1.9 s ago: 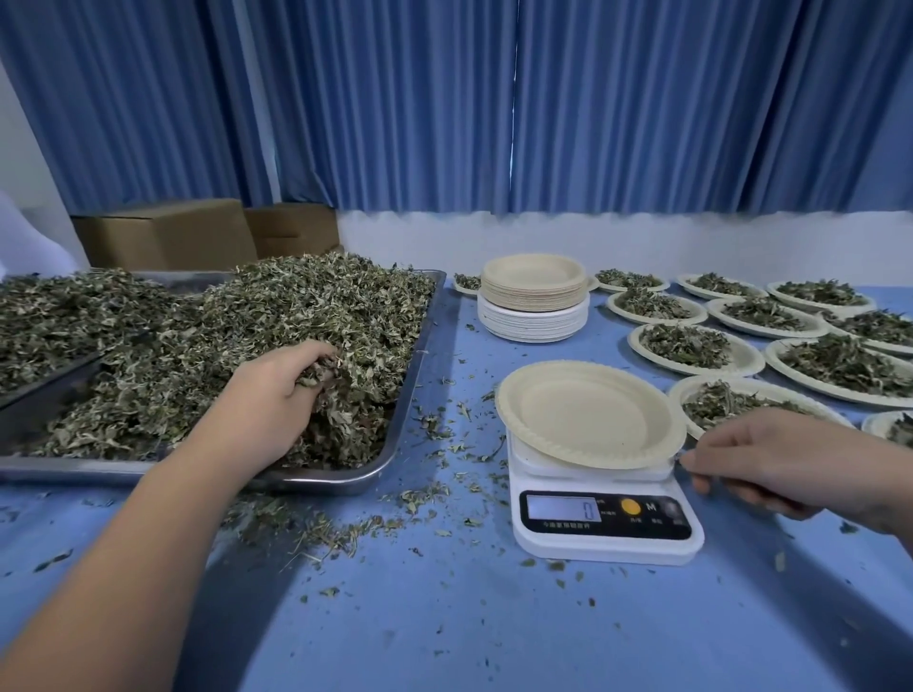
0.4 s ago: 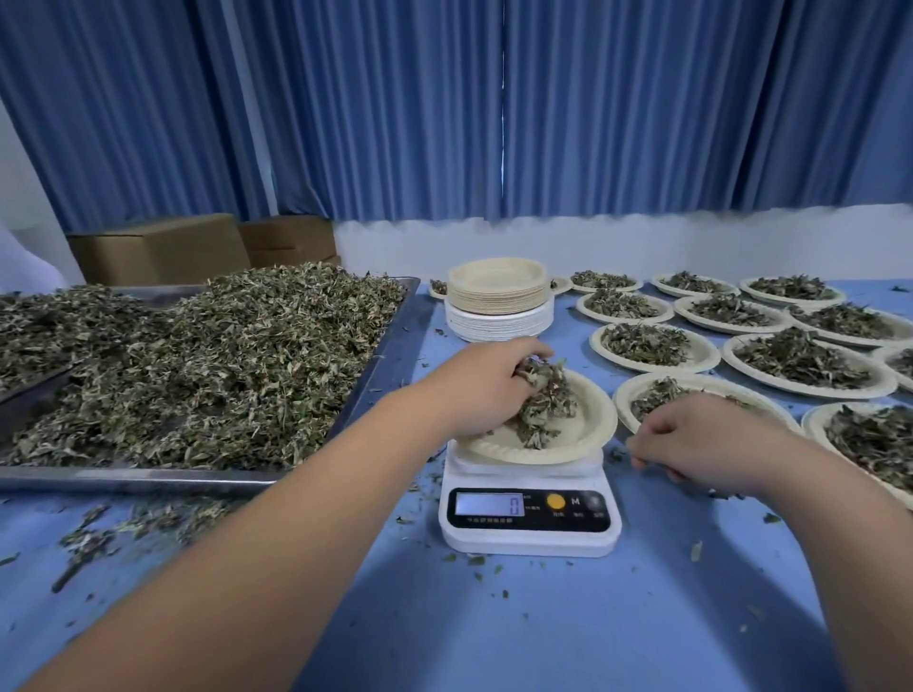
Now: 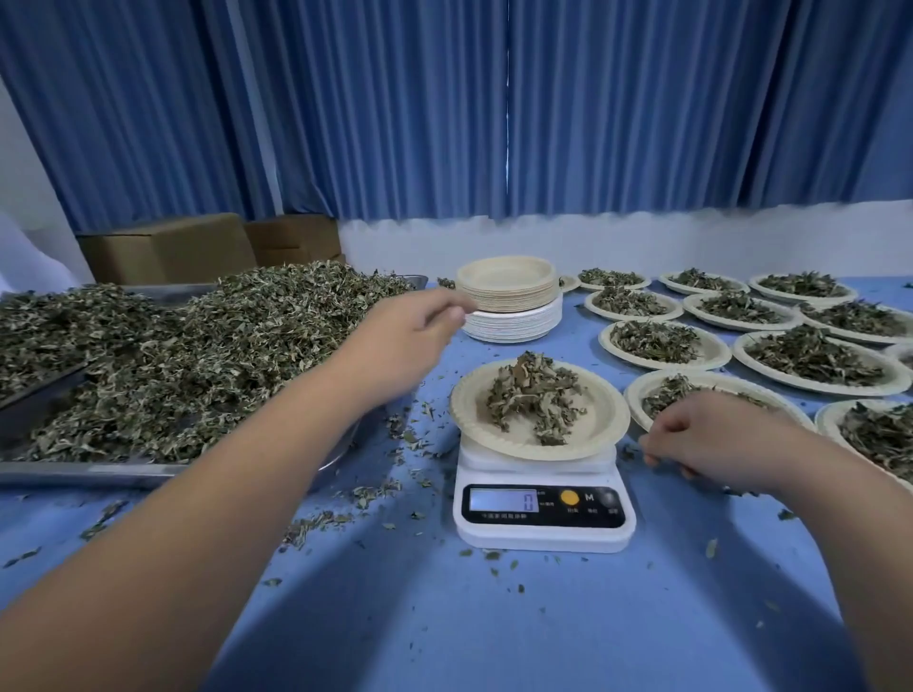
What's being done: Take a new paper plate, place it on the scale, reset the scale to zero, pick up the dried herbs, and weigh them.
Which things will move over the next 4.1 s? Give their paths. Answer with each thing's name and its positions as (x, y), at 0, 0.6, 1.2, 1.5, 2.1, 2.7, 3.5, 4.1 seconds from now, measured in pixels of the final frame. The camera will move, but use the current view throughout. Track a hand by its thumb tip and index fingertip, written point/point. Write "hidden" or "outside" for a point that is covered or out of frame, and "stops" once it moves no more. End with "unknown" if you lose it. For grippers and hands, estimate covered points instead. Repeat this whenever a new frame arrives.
handful of dried herbs: hidden hidden hidden hidden hidden hidden (266, 374) (452, 309)
left hand: (461, 307)/(486, 304) (405, 398)/(446, 379) (401, 435)/(420, 427) (401, 422)/(417, 425) (440, 352)/(460, 353) (339, 378)/(320, 369) (255, 371)/(260, 362) (455, 300)/(455, 312)

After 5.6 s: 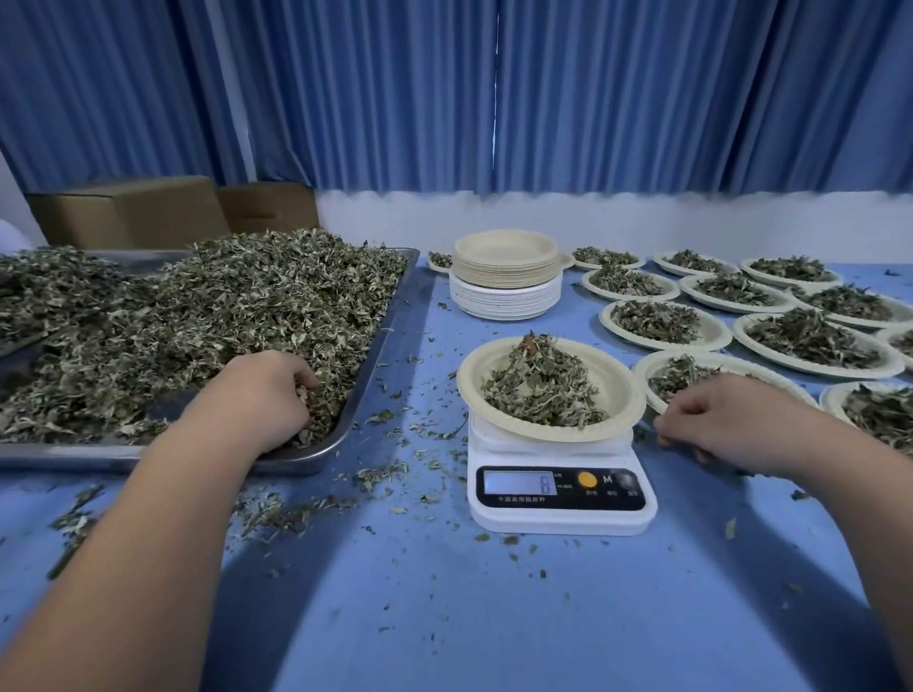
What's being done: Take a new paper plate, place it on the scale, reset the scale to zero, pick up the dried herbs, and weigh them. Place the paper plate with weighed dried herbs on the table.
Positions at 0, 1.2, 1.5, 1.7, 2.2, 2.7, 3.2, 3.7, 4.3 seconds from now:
beige paper plate: (549, 388) (549, 388) (548, 390) (547, 389) (603, 376) (855, 421) (865, 305) (774, 239) outside
left hand: (291, 411)/(317, 388) (410, 336)/(429, 326) (477, 356)/(472, 329) (478, 354)/(481, 337) (502, 355)/(517, 335) (722, 384)/(759, 368) (791, 246)/(816, 236) (713, 189)/(725, 180) (825, 194)/(835, 193)
right hand: (653, 423)/(671, 453) (660, 379)/(674, 417) (641, 365)/(646, 413) (638, 378)/(640, 417) (726, 396)/(707, 397) outside outside (873, 227)/(871, 230) outside

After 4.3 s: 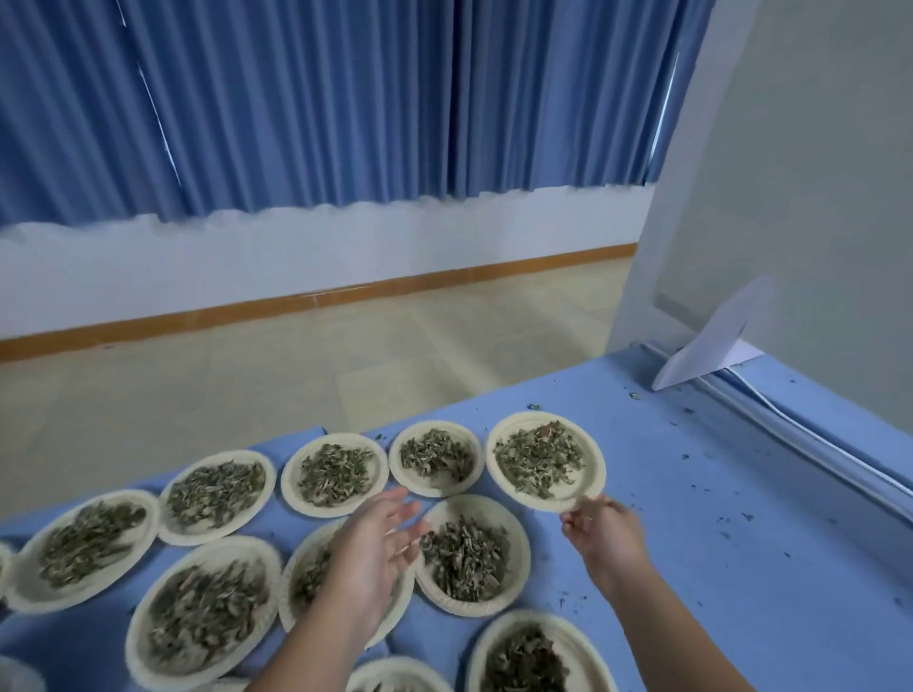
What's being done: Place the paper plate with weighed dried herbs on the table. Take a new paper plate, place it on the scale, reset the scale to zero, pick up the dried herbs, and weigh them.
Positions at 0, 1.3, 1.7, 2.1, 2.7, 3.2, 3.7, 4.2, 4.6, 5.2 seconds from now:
beige paper plate: (545, 461) (520, 452) stops
left hand: (396, 500)/(409, 490) (343, 528)/(361, 517) outside outside outside outside outside outside unknown
right hand: (579, 503)/(575, 502) (456, 513)/(446, 516) outside outside outside outside outside outside outside unknown

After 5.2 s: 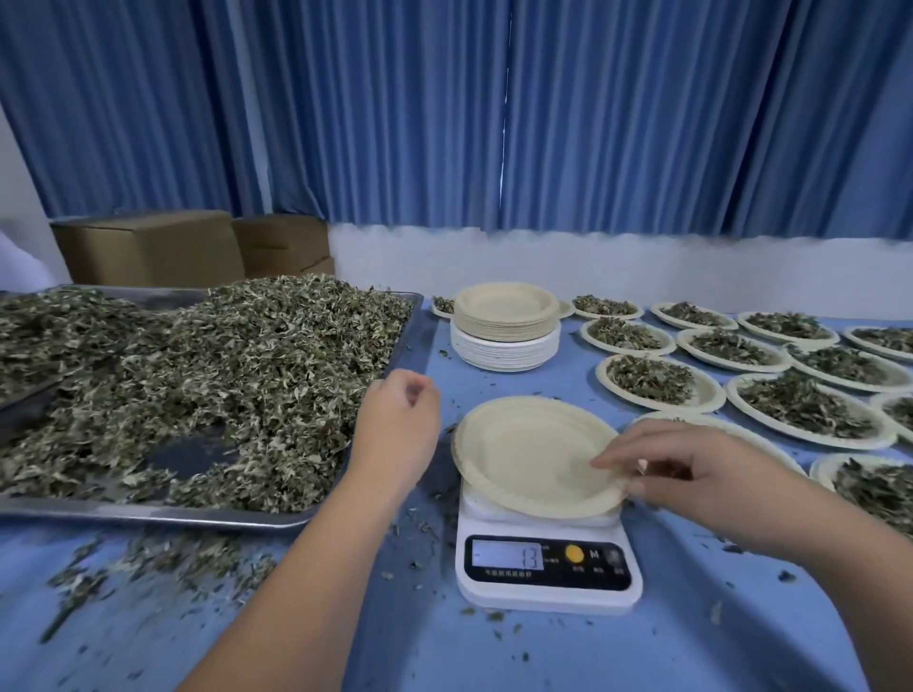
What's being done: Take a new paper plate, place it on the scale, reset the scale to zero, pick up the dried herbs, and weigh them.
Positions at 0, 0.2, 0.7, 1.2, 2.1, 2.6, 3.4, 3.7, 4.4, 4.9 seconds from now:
handful of dried herbs: hidden hidden hidden hidden (311, 415) (436, 367) (563, 461) stops
left hand: (427, 381)/(436, 384) (390, 382)/(391, 390) (369, 452)/(325, 464) (373, 455)/(335, 475) (350, 400)/(333, 422) (472, 342)/(473, 366) (549, 389)/(554, 387) (330, 428)/(293, 433) (361, 451)/(330, 481) (370, 448)/(323, 488)
right hand: (619, 480)/(590, 472) (623, 454)/(606, 458) (636, 439)/(626, 446) (634, 438)/(621, 446) (643, 433)/(625, 438) (649, 420)/(632, 426) (652, 422)/(634, 428) (644, 427)/(625, 434) (637, 432)/(620, 442) (637, 432)/(620, 442)

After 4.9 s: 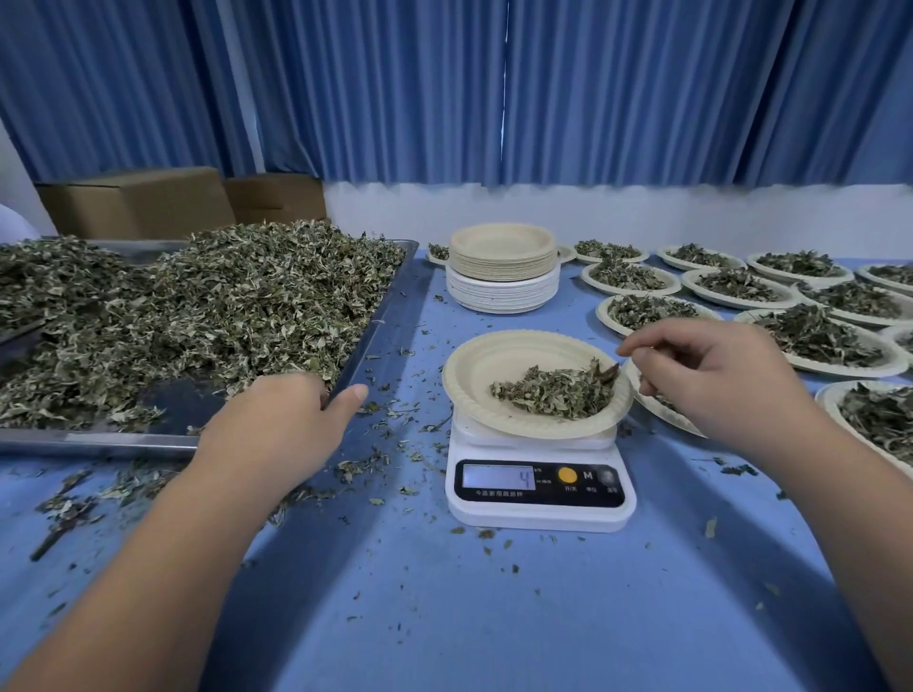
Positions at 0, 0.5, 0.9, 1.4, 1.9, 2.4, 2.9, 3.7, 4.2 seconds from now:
handful of dried herbs: hidden (299, 378) (312, 314) (532, 299) (538, 368) hidden hidden hidden hidden
left hand: (357, 380)/(312, 420) (334, 360)/(304, 402) (352, 283)/(340, 328) (576, 285)/(546, 305) (483, 331)/(489, 322) (301, 361)/(254, 386) (346, 365)/(296, 390) (359, 381)/(307, 421) (333, 358)/(302, 399)
right hand: (634, 354)/(616, 361) (646, 348)/(624, 353) (653, 343)/(631, 348) (647, 352)/(630, 359) (642, 350)/(622, 356) (643, 351)/(623, 357) (640, 354)/(618, 353) (640, 353)/(622, 359) (646, 347)/(628, 353)

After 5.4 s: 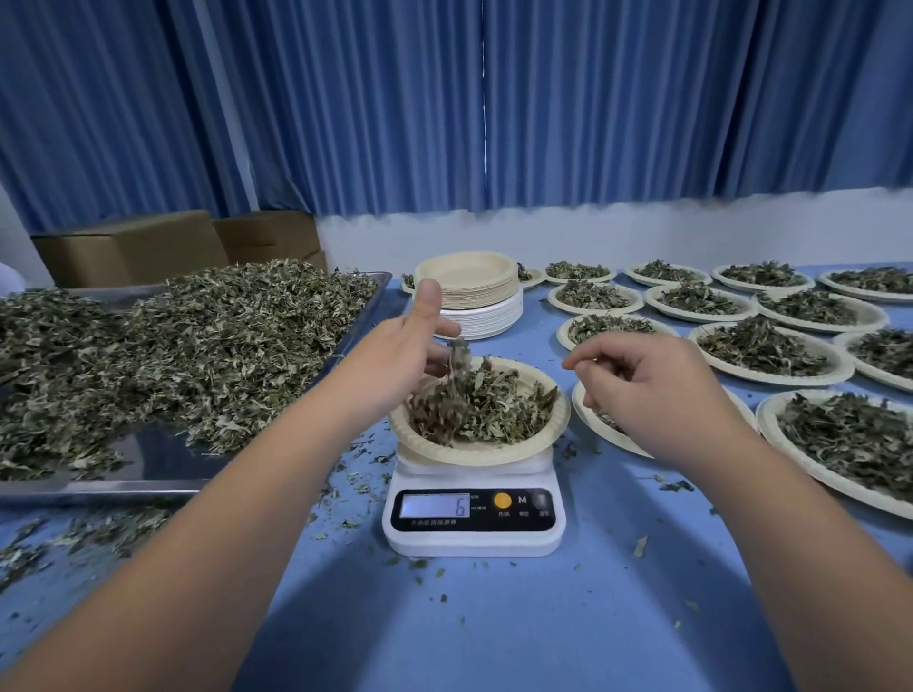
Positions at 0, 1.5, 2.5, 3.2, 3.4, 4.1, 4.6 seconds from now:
left hand: (429, 276)/(470, 328) (415, 492)/(365, 512) (371, 358)/(392, 372) (473, 419)/(472, 382) (477, 417)/(480, 393) (455, 417)/(478, 420) (441, 390)/(454, 390)
right hand: (584, 365)/(560, 373) (575, 371)/(552, 379) (593, 357)/(566, 362) (569, 376)/(544, 383) stops

